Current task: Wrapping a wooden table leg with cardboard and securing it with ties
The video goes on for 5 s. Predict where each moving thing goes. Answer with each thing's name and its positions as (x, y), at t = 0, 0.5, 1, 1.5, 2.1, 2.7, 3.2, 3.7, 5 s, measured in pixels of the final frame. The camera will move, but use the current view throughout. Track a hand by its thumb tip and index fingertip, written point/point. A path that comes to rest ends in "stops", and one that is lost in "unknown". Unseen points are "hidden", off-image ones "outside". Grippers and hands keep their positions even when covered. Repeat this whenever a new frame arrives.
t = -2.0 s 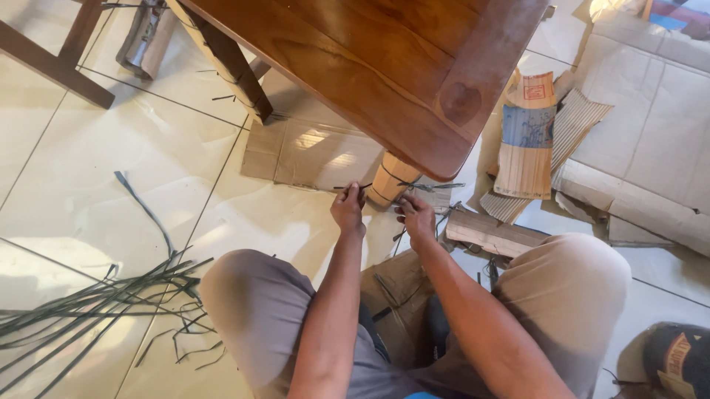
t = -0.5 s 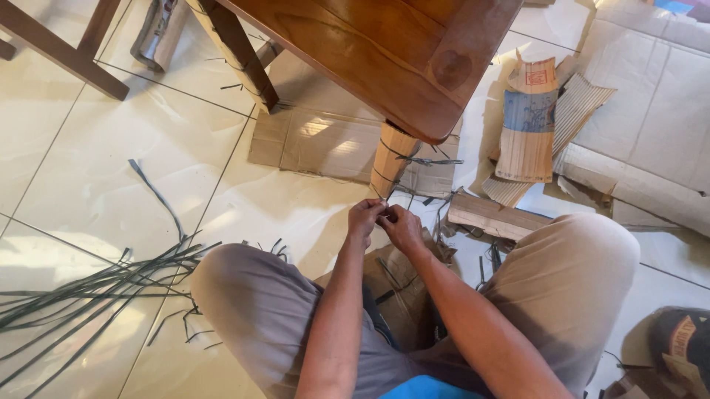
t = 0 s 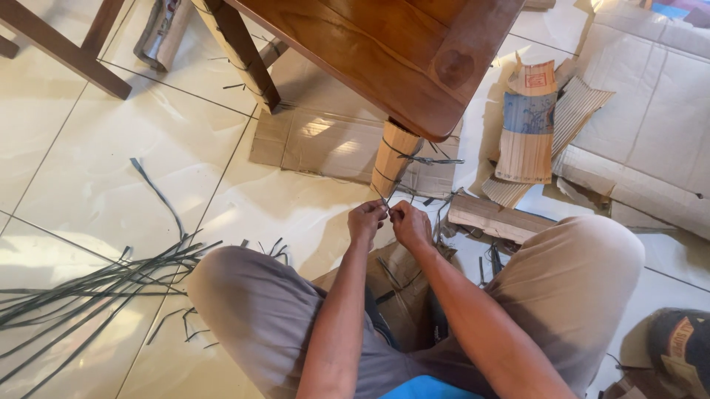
left hand: (385, 209)/(383, 203) (382, 208)/(385, 206) (386, 207)/(386, 208) (383, 205)/(383, 205) (379, 208)/(382, 210) (378, 195)/(383, 195) (387, 210)/(387, 199) (377, 201)/(378, 203) (370, 209)/(380, 200)
right hand: (393, 214)/(392, 217) (399, 223)/(398, 225) (402, 226)/(400, 227) (393, 213)/(391, 206) (392, 204)/(386, 203) (392, 204)/(390, 203) (391, 205)/(389, 202) (401, 200)/(400, 200) (396, 204)/(389, 201)

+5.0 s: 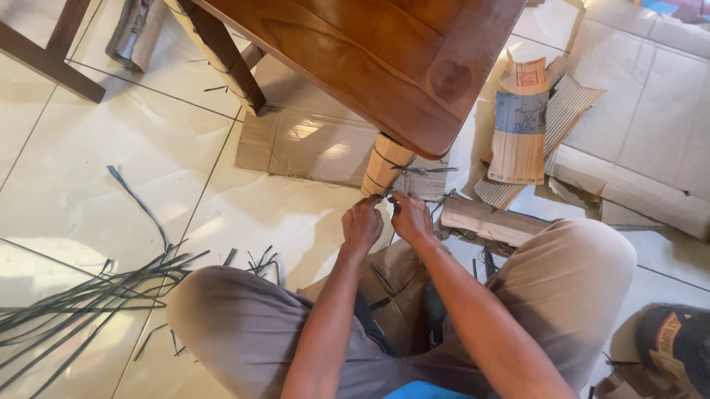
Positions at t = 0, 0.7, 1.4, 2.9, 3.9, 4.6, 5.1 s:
left hand: (371, 212)/(381, 202) (375, 209)/(382, 206) (388, 197)/(391, 199) (386, 196)/(383, 198) (386, 196)/(384, 196) (388, 198)/(387, 196) (390, 203)/(390, 196)

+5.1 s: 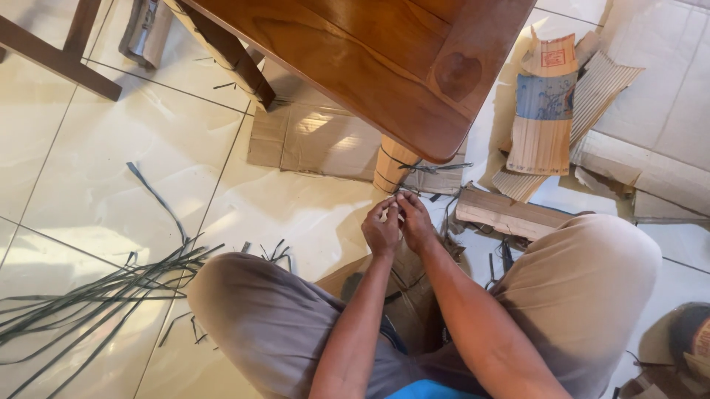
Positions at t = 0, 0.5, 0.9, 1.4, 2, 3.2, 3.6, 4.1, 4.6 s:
dark green raffia tie: (396, 193) (394, 192) (392, 192) (393, 194) (397, 194) (395, 203) (390, 209) (399, 218) (389, 211)
left hand: (395, 205)/(394, 197) (388, 199)/(388, 196) (385, 197)/(386, 197) (383, 197)/(383, 196) (382, 196)/(383, 195) (396, 202)/(393, 201) (380, 206)/(375, 200) (394, 236)/(391, 224) (432, 232)/(428, 225)
right hand: (394, 197)/(392, 194) (392, 194)/(390, 193) (392, 195)/(390, 195) (398, 196)/(398, 201) (407, 194)/(406, 204) (401, 218)/(399, 221) (407, 225)/(404, 226) (423, 243)/(420, 242) (486, 216)/(487, 215)

